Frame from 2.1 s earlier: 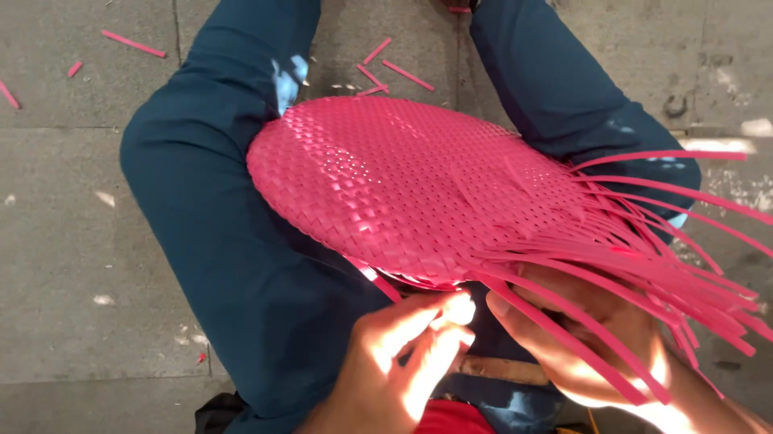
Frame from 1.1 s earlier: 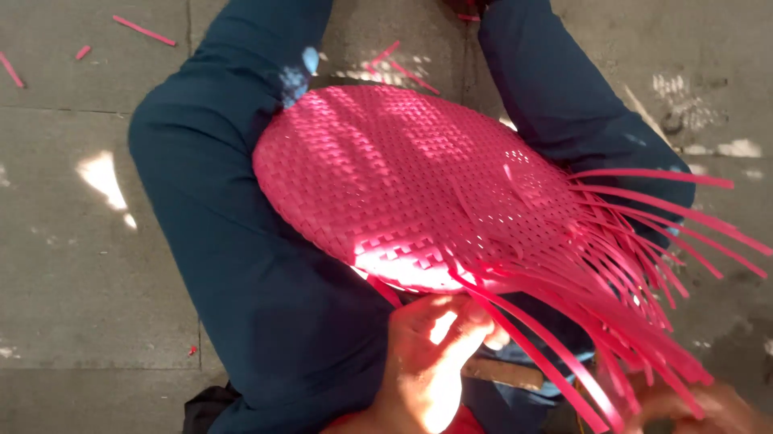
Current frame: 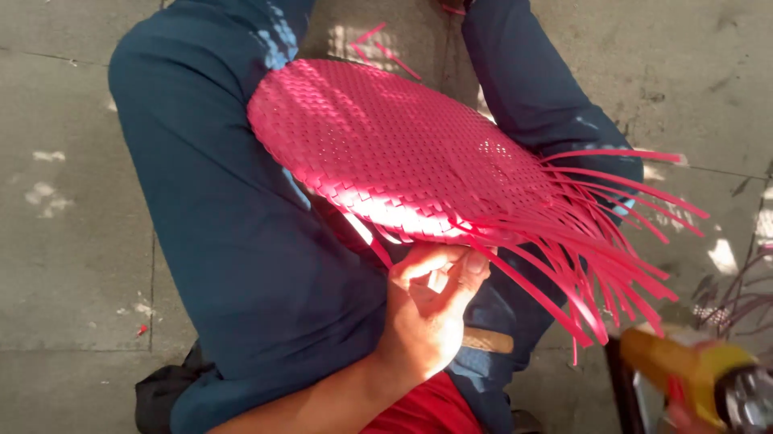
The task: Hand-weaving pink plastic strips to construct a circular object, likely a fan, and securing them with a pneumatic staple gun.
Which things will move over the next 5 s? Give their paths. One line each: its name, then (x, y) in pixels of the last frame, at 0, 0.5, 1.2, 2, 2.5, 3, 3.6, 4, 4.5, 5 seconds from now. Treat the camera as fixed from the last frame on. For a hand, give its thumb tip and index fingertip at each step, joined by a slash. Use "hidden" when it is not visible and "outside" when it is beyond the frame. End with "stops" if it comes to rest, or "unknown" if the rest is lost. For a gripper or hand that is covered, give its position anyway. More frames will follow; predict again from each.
pink woven round piece: (405, 154) (390, 157) (372, 162) (415, 195) (549, 284) (557, 259) (532, 246) (546, 245) (503, 220) (489, 221)
yellow pneumatic staple gun: (688, 380) (679, 274) (633, 251) (613, 306) (608, 319) (623, 322) (609, 325) stops
left hand: (481, 259)/(483, 264) (481, 261)/(480, 267) (468, 268)/(473, 281) (460, 307)/(464, 301) (493, 330)/(599, 304) (521, 311)/(539, 255) (472, 330)/(560, 263) (527, 330)/(561, 266) (520, 204)/(480, 219) (487, 297)/(482, 291)
right hand: (718, 355)/(743, 344) (729, 331)/(740, 388) (655, 311)/(670, 392) unknown

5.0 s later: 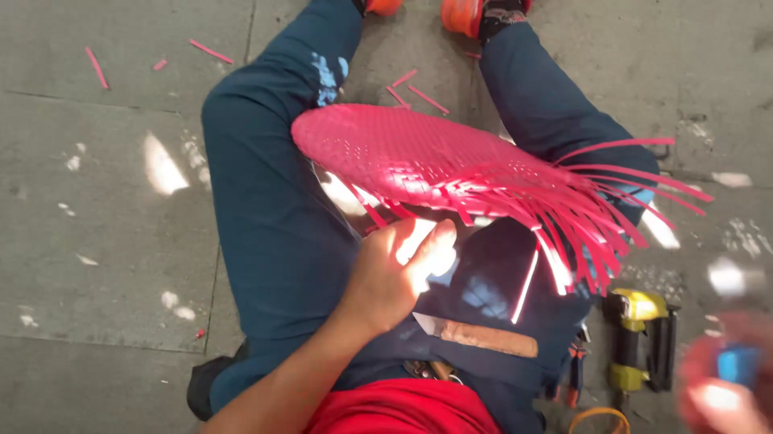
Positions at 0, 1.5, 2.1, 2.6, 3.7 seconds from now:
pink woven round piece: (435, 163) (418, 137) (413, 151) (440, 152) (457, 162)
blue-handled screwdriver: (734, 365) (469, 210) (477, 213) (475, 222) hidden
left hand: (439, 226)/(442, 230) (440, 132)/(422, 143) (456, 210)/(466, 221) (457, 214)/(465, 226) (439, 235)/(448, 222)
right hand: (648, 381)/(660, 336) (488, 253)/(491, 222) (498, 233)/(517, 250) (489, 268)/(488, 232) (609, 339)/(661, 339)

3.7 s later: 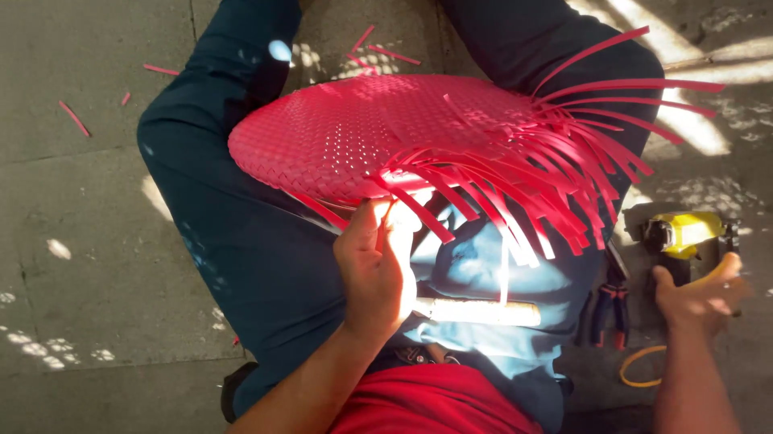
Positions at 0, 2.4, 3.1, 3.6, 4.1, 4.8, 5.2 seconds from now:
pink woven round piece: (393, 135) (320, 160) (395, 198) (403, 179) (407, 175) (421, 161) (423, 165)
yellow pneumatic staple gun: (691, 247) outside (660, 254) (658, 297) stops
wooden-handled knife: (477, 312) (477, 312) (477, 312) (460, 342) (474, 274) (447, 221) (434, 228)
left hand: (394, 220)/(400, 203) (389, 217)/(392, 199) (397, 248)/(433, 183) (395, 230)/(416, 167) (445, 252)/(411, 151) (446, 235)/(430, 224) (419, 210)/(397, 215)
right hand: (660, 273)/(726, 261) outside (659, 248)/(663, 246) (475, 354)/(466, 325) (473, 309)/(467, 302) (453, 258)/(448, 237) (460, 242)/(449, 220)

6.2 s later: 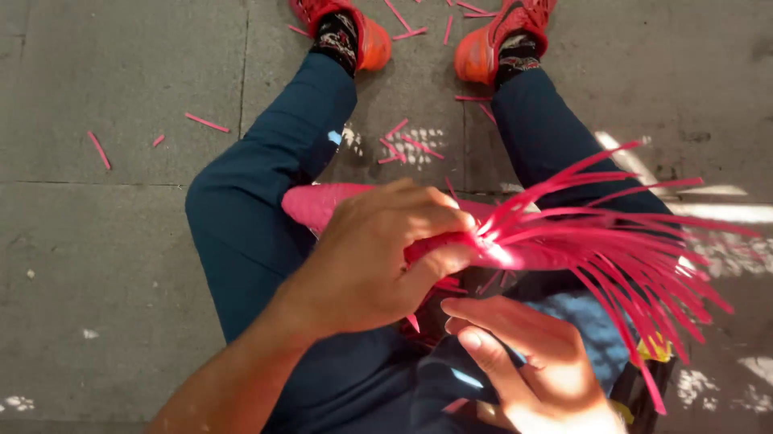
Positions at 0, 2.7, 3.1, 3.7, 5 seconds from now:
pink woven round piece: (447, 223) (416, 181) (427, 201) (430, 205) (438, 192)
left hand: (470, 267)/(467, 231) (412, 279)/(444, 249) (421, 268)/(433, 242) (459, 291)/(479, 223) (471, 275)/(473, 204)

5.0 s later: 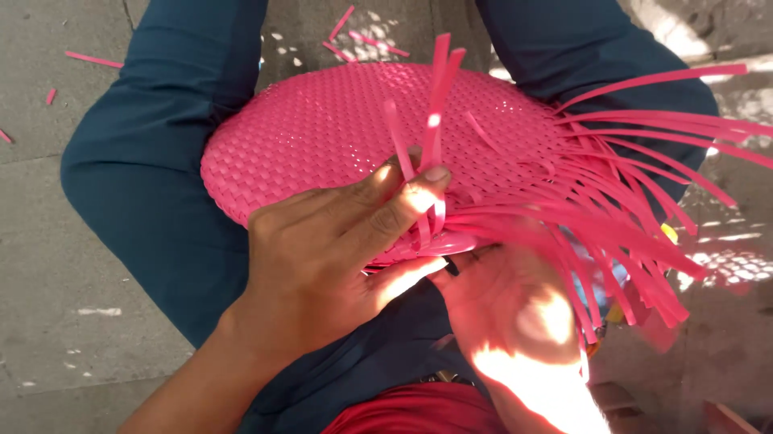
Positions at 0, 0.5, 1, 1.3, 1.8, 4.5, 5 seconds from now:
pink woven round piece: (386, 151) (374, 157) (364, 159) (357, 169) (377, 163) (339, 160) (334, 153)
left hand: (448, 262)/(435, 176) (437, 263)/(439, 176) (428, 253)/(429, 176) (413, 274)/(436, 215) (461, 251)/(477, 258) (456, 273)/(468, 249) (446, 272)/(462, 261)
right hand: (517, 224)/(481, 175) (506, 240)/(472, 226) (503, 260)/(504, 292) (503, 265)/(499, 291) (489, 271)/(473, 285) unknown

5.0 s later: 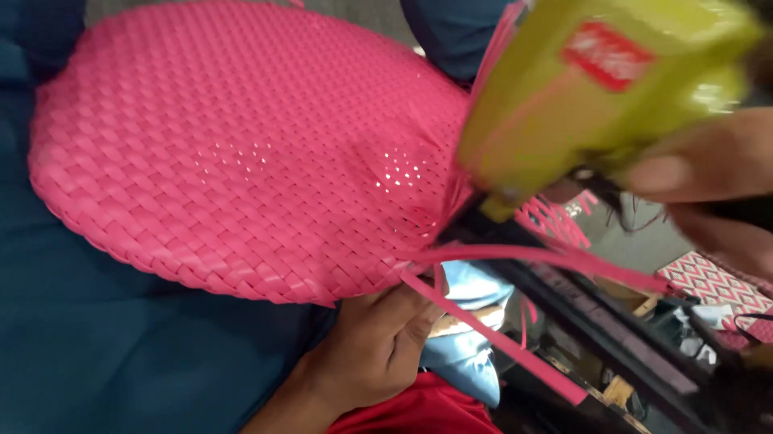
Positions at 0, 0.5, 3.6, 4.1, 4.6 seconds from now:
pink woven round piece: (254, 157) (359, 166) (381, 104) (475, 150) (573, 185)
yellow pneumatic staple gun: hidden (603, 184) outside stops
wooden-handled knife: (446, 380) (446, 380) (446, 380) (446, 380) (490, 360)
left hand: (430, 308)/(443, 293) (479, 360)/(472, 338) (398, 266)/(457, 137) (433, 292)/(529, 166) (529, 320)/(688, 180)

